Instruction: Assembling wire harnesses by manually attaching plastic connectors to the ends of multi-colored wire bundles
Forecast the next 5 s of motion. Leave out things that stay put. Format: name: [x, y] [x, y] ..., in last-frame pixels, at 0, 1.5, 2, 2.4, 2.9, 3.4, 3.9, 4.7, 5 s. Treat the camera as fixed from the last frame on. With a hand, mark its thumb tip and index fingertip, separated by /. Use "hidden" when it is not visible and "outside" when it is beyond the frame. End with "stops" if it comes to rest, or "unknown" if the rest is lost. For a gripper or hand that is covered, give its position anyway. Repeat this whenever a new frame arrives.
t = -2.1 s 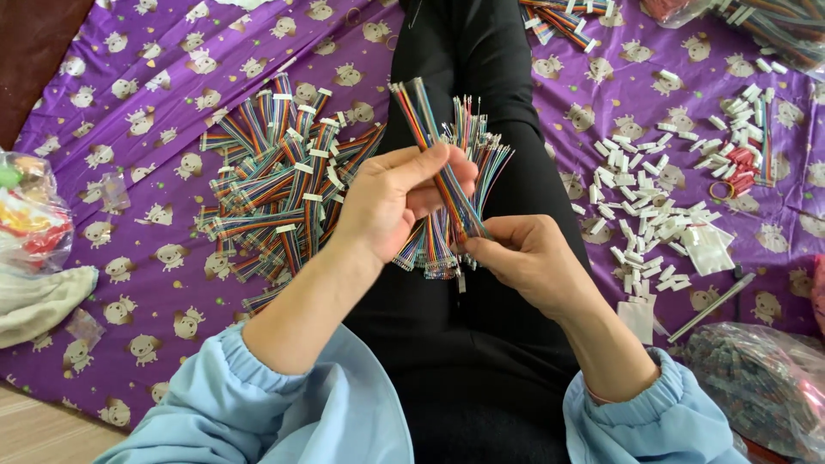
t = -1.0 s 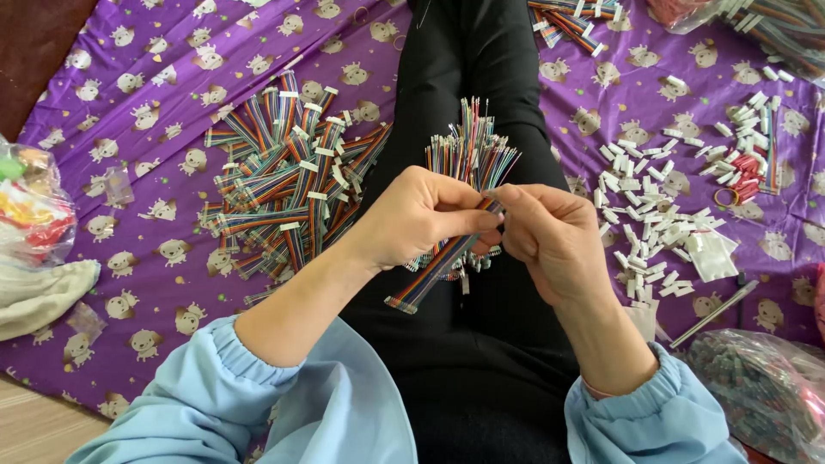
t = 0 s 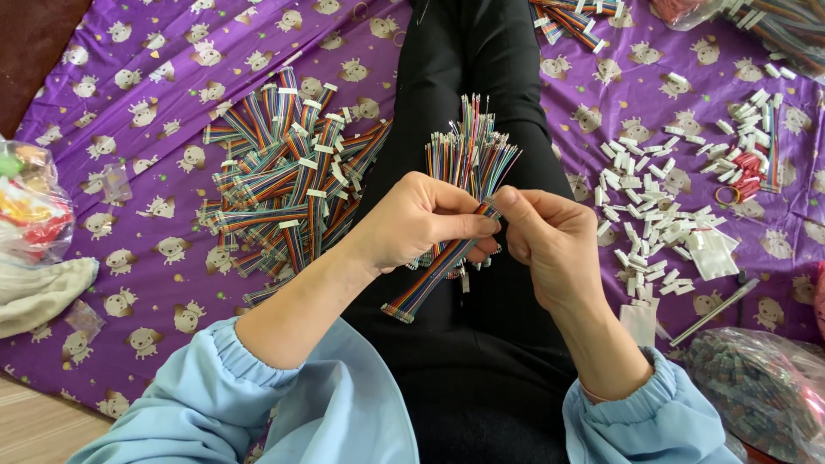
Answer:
multicolored ribbon wire bundle: [442, 262] [424, 249] [410, 255] [410, 254] [404, 257] [400, 262] [397, 265] [399, 258] [428, 255]
white plastic connector: hidden [477, 214] [498, 237] [495, 241] [488, 243] [483, 247] [476, 245] [473, 246] [477, 238]
left hand: [497, 232]/[496, 232] [480, 236]/[483, 234] [476, 256]/[474, 258] [480, 258]/[475, 258] [472, 259]/[469, 259] [467, 265]/[468, 263] [468, 260]/[466, 262] [458, 248]/[468, 254] [466, 243]/[465, 265]
right hand: [509, 192]/[498, 197] [486, 220]/[467, 211] [503, 240]/[493, 232] [504, 241]/[494, 235] [492, 243]/[487, 236] [487, 247]/[483, 242] [476, 252]/[478, 242] stops

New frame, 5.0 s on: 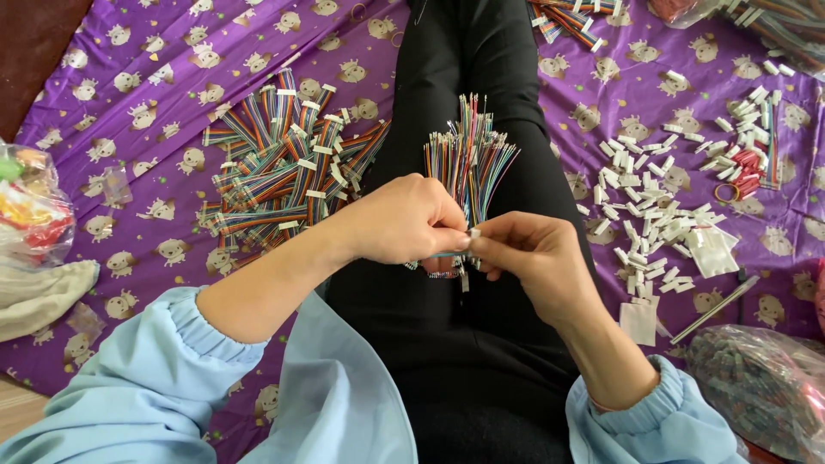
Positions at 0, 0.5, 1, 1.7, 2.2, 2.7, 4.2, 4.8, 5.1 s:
multicolored ribbon wire bundle: [425, 255] [459, 227] [335, 173] hidden hidden hidden hidden hidden hidden
multicolored ribbon wire bundle: hidden hidden hidden hidden hidden [400, 96] [427, 187] [435, 259] [435, 267]
handful of white plastic connectors: [651, 214] [651, 214] [651, 214] [630, 191] [660, 182] [549, 204] [489, 293] [502, 238] [502, 241]
white plastic connector: [474, 237] [486, 224] [357, 164] hidden hidden hidden hidden hidden hidden
left hand: [463, 243]/[462, 264] [463, 223]/[455, 250] [355, 164]/[353, 165] [415, 195]/[417, 187] [439, 250]/[457, 231] [381, 102]/[386, 88] [408, 105]/[429, 112] [484, 229]/[485, 235] [484, 236]/[484, 236]
right hand: [471, 247]/[473, 238] [483, 230]/[484, 224] [651, 196]/[661, 185] [605, 194]/[620, 185] [672, 157]/[661, 153] [544, 162]/[532, 150] [454, 267]/[452, 275] [496, 186]/[477, 196] [489, 196]/[473, 204]

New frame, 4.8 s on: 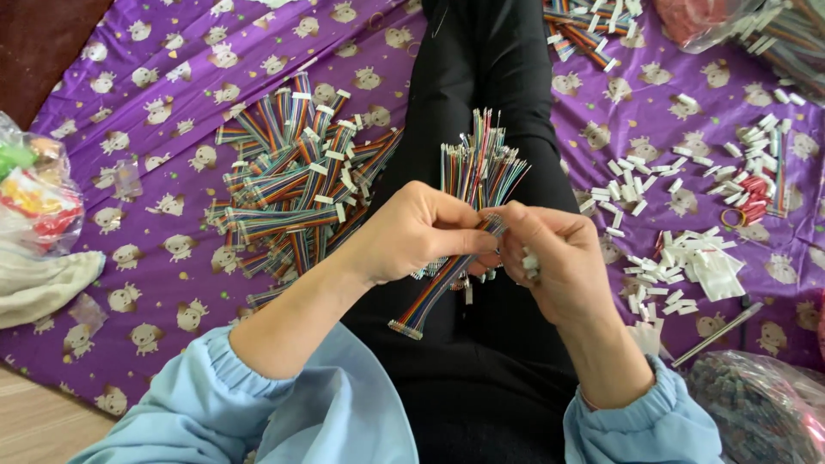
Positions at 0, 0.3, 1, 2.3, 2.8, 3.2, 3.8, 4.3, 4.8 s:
multicolored ribbon wire bundle: [447, 273] [447, 281] [433, 293] [421, 275] [422, 282] [400, 285] [397, 279] stops
handful of white plastic connectors: [530, 264] [529, 267] [515, 275] [506, 279] [514, 278] [520, 279] [530, 288] [527, 284] [527, 282]
white plastic connector: hidden hidden hidden hidden hidden [497, 264] [484, 276] stops
left hand: [499, 246]/[498, 252] [498, 253]/[498, 253] [494, 261]/[494, 258] [477, 251]/[478, 259] [480, 272]/[479, 278] [468, 290]/[464, 291] [465, 288]/[462, 292] stops
right hand: [511, 203]/[491, 213] [504, 213]/[487, 220] [491, 222]/[480, 226] [482, 249]/[463, 230] [492, 249]/[486, 246] [488, 261]/[479, 255] [488, 284]/[480, 267] [483, 279]/[474, 263] [484, 276]/[474, 265]

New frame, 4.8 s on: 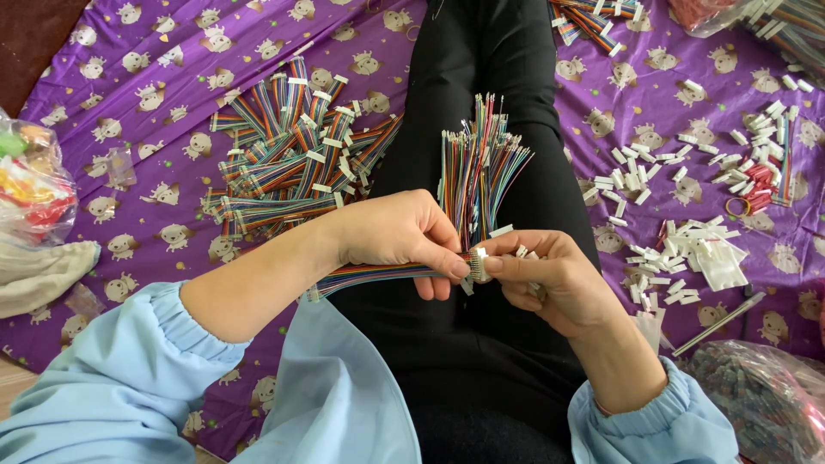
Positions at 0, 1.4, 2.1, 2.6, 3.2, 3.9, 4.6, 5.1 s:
multicolored ribbon wire bundle: [392, 271] [394, 278] [396, 274] [438, 268] [456, 238] [257, 201] stops
multicolored ribbon wire bundle: hidden hidden hidden hidden hidden [448, 203] [453, 190] [471, 158]
handful of white plastic connectors: [530, 272] [518, 257] [519, 263] [517, 254] [520, 247] [511, 264] [502, 282] [502, 289]
white plastic connector: [480, 263] [477, 264] [477, 261] [479, 251] [484, 236] [303, 182] stops
left hand: [464, 278]/[459, 281] [464, 279]/[461, 280] [456, 274]/[459, 282] [470, 262]/[460, 281] [465, 241]/[450, 254] [454, 254]/[448, 199] [454, 218]/[481, 225] [486, 241]/[490, 255]
right hand: [486, 266]/[476, 254] [479, 265]/[476, 259] [476, 267]/[478, 254] [476, 261]/[479, 250] [478, 241]/[481, 234] [481, 234]/[477, 242] [466, 250]/[465, 269] [468, 253]/[460, 257]

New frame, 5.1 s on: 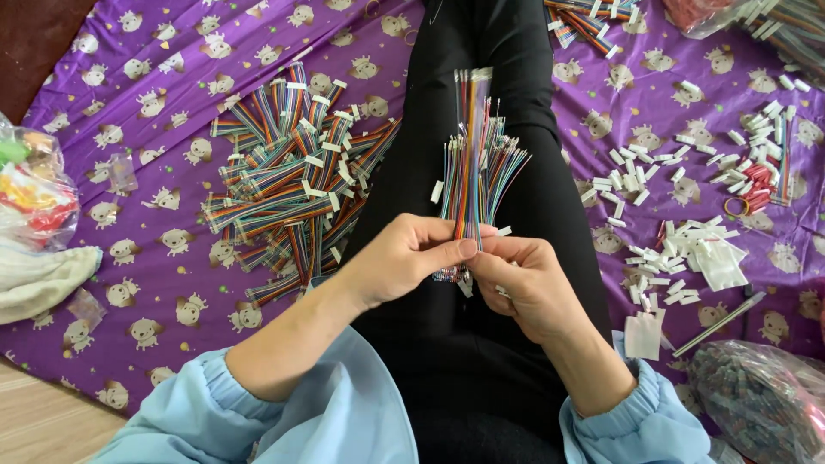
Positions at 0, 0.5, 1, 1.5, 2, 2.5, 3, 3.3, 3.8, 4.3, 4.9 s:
multicolored ribbon wire bundle: [470, 161] [435, 195] [430, 230] [431, 280] [429, 289] [427, 297] [422, 275] [413, 273] [417, 281] [418, 298] [399, 286]
handful of white plastic connectors: [503, 291] [510, 285] [518, 278] [526, 270] [521, 271] [516, 275] [515, 273] [510, 261] [517, 286] [513, 270] [526, 280]
left hand: [486, 243]/[491, 257] [437, 158]/[454, 160] [453, 166]/[466, 181] [490, 252]/[486, 258] [491, 260]/[487, 262] [489, 268]/[491, 266] [485, 245]/[484, 246] [470, 245]/[472, 249] [476, 262]/[477, 266] [477, 298]/[478, 298] [464, 291]/[465, 290]
right hand: [469, 256]/[460, 260] [460, 275]/[452, 276] [466, 274]/[456, 268] [499, 216]/[487, 215] [493, 220]/[481, 224] [489, 222]/[472, 223] [497, 211]/[477, 223] [513, 233]/[477, 219] [484, 266]/[463, 242] [481, 279]/[476, 267] [491, 280]/[480, 269]

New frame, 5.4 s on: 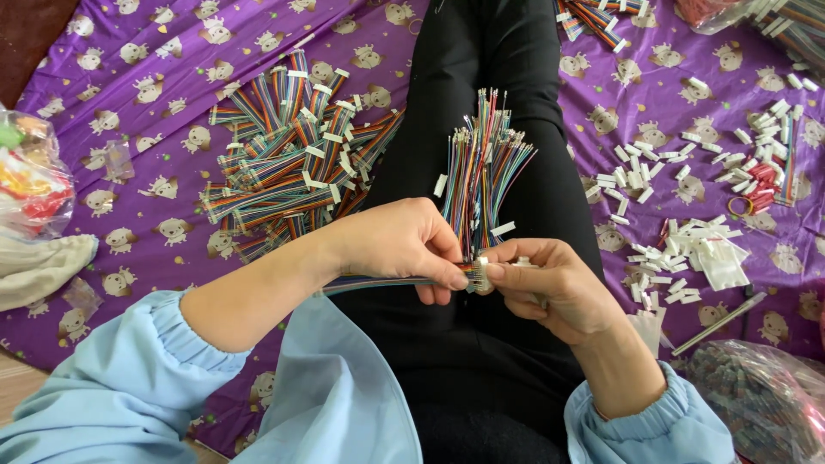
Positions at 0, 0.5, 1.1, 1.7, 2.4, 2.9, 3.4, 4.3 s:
multicolored ribbon wire bundle: [396, 280] [393, 286] [425, 277] [466, 257] [457, 255] [403, 243] [297, 255] [297, 255]
multicolored ribbon wire bundle: hidden hidden hidden hidden hidden hidden [453, 205] [448, 177]
handful of white plastic connectors: [526, 269] [522, 267] [522, 269] [526, 261] [525, 259] [518, 266] [518, 275] [507, 271]
white plastic connector: [482, 273] [479, 268] [478, 263] [487, 253] [487, 248] [482, 244] [313, 217] [313, 217]
left hand: [462, 287]/[461, 290] [460, 288]/[459, 288] [456, 270]/[455, 290] [472, 260]/[464, 287] [462, 243]/[466, 248] [462, 245]/[448, 251] [446, 257]/[454, 246] [483, 244]/[492, 242]
right hand: [489, 274]/[480, 269] [481, 273]/[480, 266] [477, 267]/[479, 257] [486, 257]/[486, 251] [486, 247]/[484, 246] [483, 246]/[479, 248] [500, 226]/[482, 238] [461, 264]/[459, 276]

